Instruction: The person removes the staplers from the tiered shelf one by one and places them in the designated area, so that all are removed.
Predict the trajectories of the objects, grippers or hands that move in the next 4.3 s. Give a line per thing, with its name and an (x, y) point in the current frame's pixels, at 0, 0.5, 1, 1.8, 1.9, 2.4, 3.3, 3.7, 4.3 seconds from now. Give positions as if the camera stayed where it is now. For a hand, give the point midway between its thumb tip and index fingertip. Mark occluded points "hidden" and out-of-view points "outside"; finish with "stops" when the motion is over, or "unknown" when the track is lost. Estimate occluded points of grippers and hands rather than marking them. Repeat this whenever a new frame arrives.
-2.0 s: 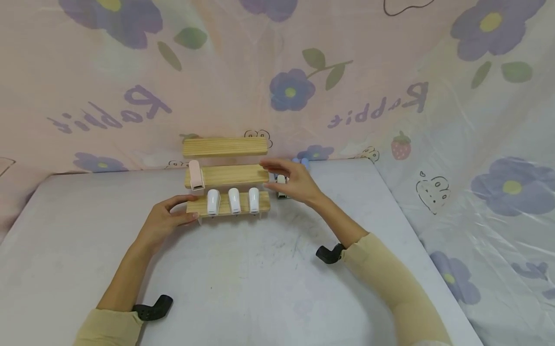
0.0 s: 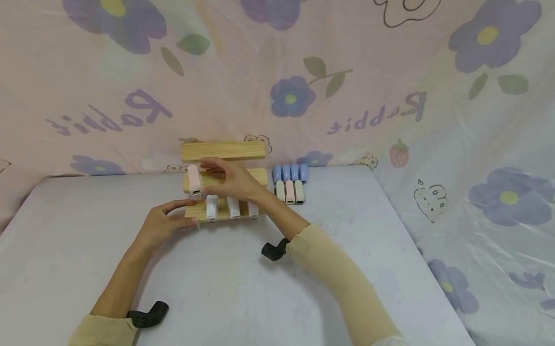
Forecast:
pink mini stapler: (194, 179) (194, 178) (194, 179) (209, 173) (213, 173) (229, 173) (258, 173) (272, 173) (287, 176)
right hand: (201, 176) (193, 177) (192, 177) (206, 172) (210, 172) (227, 171) (258, 170) (273, 171) (288, 174)

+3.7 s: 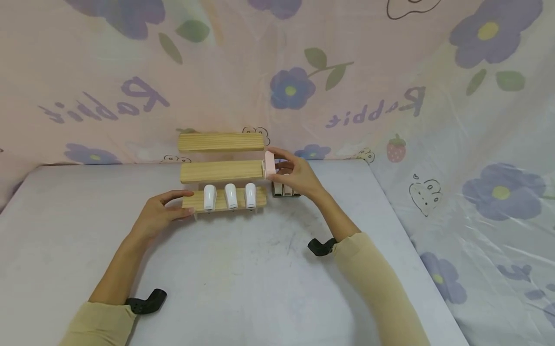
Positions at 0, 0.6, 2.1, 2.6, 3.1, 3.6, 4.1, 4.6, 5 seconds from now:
pink mini stapler: (270, 165) (285, 168) (308, 179) (305, 183) stops
right hand: (271, 163) (286, 167) (309, 178) (307, 182) (307, 183) (308, 181) (312, 180) (304, 181) (295, 185)

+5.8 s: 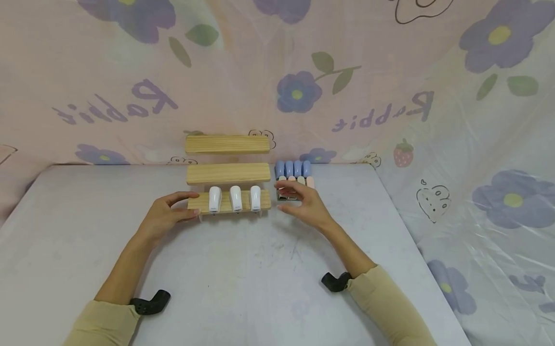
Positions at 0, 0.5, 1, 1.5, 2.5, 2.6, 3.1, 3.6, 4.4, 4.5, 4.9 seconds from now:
white mini stapler: (255, 198) (255, 198) (255, 198) (255, 198) (258, 198) (260, 198) (270, 200) (279, 201) (289, 206) stops
right hand: (280, 196) (271, 200) (263, 199) (258, 200) (260, 200) (263, 200) (273, 200) (283, 201) (292, 206) stops

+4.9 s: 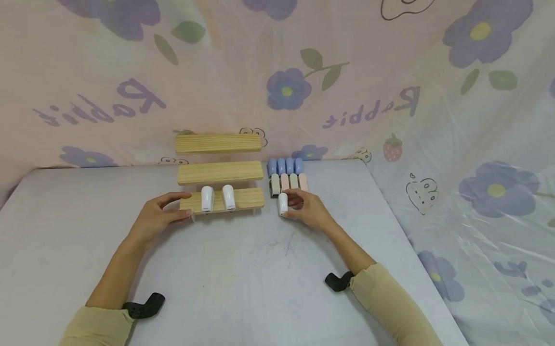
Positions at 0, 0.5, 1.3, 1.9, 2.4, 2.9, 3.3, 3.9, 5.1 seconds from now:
right hand: (285, 205) (286, 206) (290, 200) (288, 196) (279, 194) (265, 191) (258, 191) (246, 193) (225, 199)

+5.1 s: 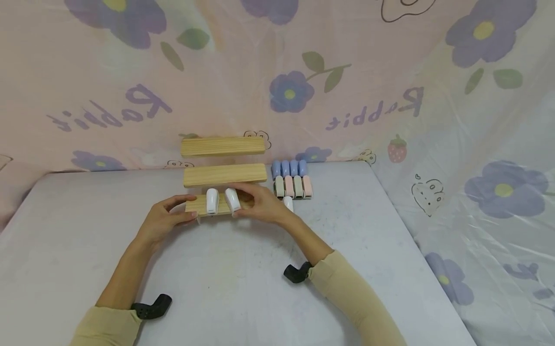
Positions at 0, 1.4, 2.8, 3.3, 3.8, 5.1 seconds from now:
white mini stapler: (232, 200) (237, 200) (259, 197) (269, 198) (279, 198) (299, 202)
right hand: (230, 200) (234, 200) (259, 196) (269, 197) (278, 199) (299, 203)

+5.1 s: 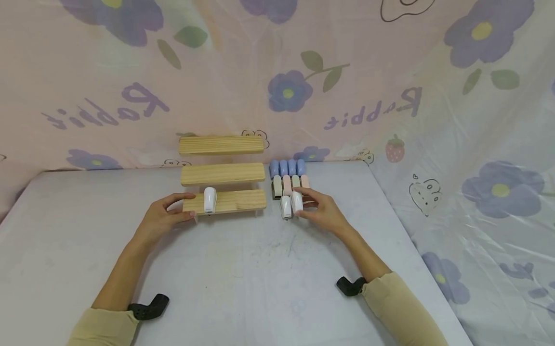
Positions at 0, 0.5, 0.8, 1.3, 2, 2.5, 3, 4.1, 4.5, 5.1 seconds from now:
right hand: (297, 202) (300, 203) (300, 202) (299, 205) (298, 206) (300, 204) (302, 195) (277, 194) (266, 195) (249, 196)

